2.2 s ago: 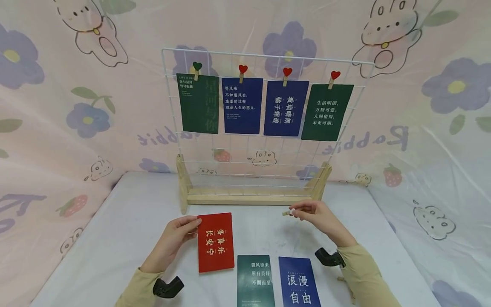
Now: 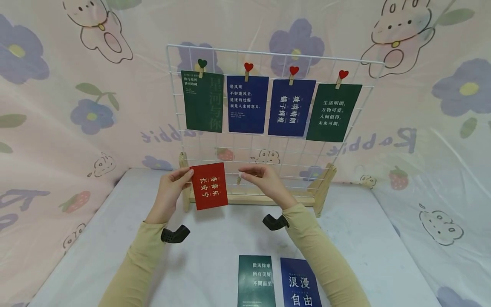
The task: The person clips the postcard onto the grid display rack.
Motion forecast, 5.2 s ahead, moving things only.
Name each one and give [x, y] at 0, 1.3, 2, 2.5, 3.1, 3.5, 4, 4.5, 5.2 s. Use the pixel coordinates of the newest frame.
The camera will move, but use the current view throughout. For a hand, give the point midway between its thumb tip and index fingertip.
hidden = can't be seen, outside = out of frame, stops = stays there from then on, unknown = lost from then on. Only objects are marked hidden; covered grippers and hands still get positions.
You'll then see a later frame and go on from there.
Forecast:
red postcard: [209, 186] [217, 173] [217, 169] stops
wooden clip with white heart: [240, 177] [232, 155] [229, 147] [227, 145] [225, 143] [224, 144] stops
left hand: [194, 170] [203, 155] [204, 150] stops
right hand: [242, 174] [237, 151] [235, 144] [231, 142] [229, 140] stops

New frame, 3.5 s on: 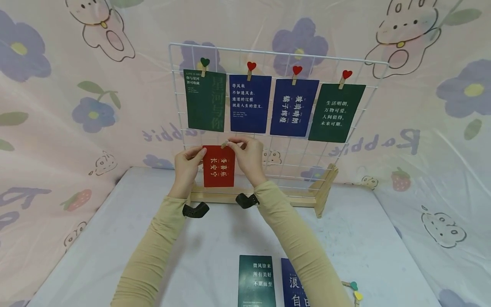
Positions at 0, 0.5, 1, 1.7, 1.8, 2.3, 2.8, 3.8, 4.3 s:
left hand: [205, 147] [205, 148] [205, 148] [204, 150] [204, 150] [204, 153] [201, 157] [219, 195] [228, 218]
right hand: [229, 141] [227, 141] [226, 141] [229, 140] [232, 141] [243, 148] [252, 154] [280, 180] [298, 197]

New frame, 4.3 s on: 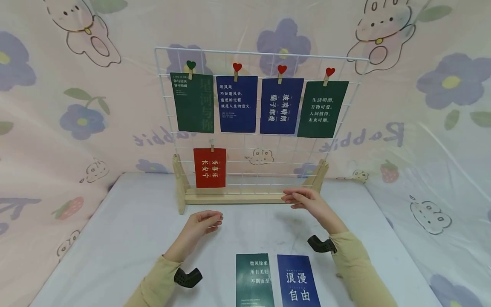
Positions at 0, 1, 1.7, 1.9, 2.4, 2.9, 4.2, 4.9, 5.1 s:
left hand: [222, 217] [231, 237] [235, 252] [237, 256] [239, 259] [240, 260] [240, 262] [239, 259] [239, 257]
right hand: [290, 193] [334, 227] [348, 245] [349, 248] [347, 252] stops

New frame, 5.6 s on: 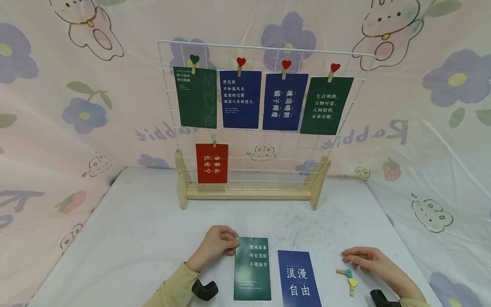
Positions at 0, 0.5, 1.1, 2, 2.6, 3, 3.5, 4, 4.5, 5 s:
green postcard with white text: [252, 268] [251, 264] [251, 261] [248, 249] [247, 243] [247, 235] [249, 227] [248, 221] [248, 214] [248, 204]
wooden clip with teal heart: [344, 272] [344, 272] [342, 271] [328, 236] [316, 215] [309, 209] [298, 205] [287, 199] [279, 198] [276, 190]
left hand: [241, 243] [239, 240] [238, 237] [235, 225] [233, 221] [233, 213] [234, 206] [234, 201] [235, 196] [235, 189]
right hand: [350, 257] [350, 267] [349, 272] [336, 237] [323, 215] [313, 207] [303, 204] [292, 199] [285, 196] [278, 188]

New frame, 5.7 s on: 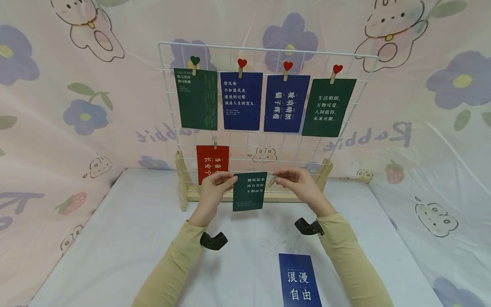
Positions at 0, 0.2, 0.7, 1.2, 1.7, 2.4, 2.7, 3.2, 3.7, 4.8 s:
green postcard with white text: [249, 191] [250, 189] [251, 181] [250, 173] [250, 170] [251, 167] stops
wooden clip with teal heart: [273, 181] [272, 177] [268, 166] [266, 157] [265, 152] [262, 146] [261, 144] [258, 144] [256, 144] [253, 144]
left hand: [237, 177] [237, 173] [238, 163] [237, 156] [238, 152] [238, 149] stops
right hand: [277, 177] [276, 174] [273, 162] [272, 153] [272, 147] [268, 141] [268, 140] [265, 139] [261, 140] [256, 140]

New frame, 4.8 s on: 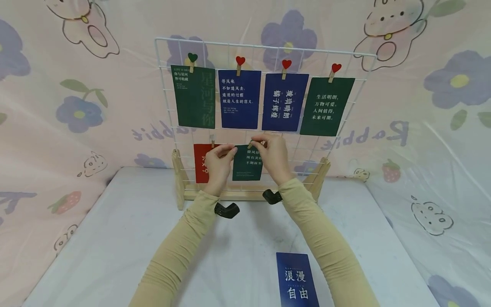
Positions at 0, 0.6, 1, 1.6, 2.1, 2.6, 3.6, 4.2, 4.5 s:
left hand: [237, 146] [235, 147] [233, 149] [237, 174] [260, 213] [262, 228] [273, 243] [277, 251] [280, 255]
right hand: [254, 139] [259, 138] [265, 144] [275, 171] [296, 198] [312, 215] [354, 245] [360, 265] [359, 272]

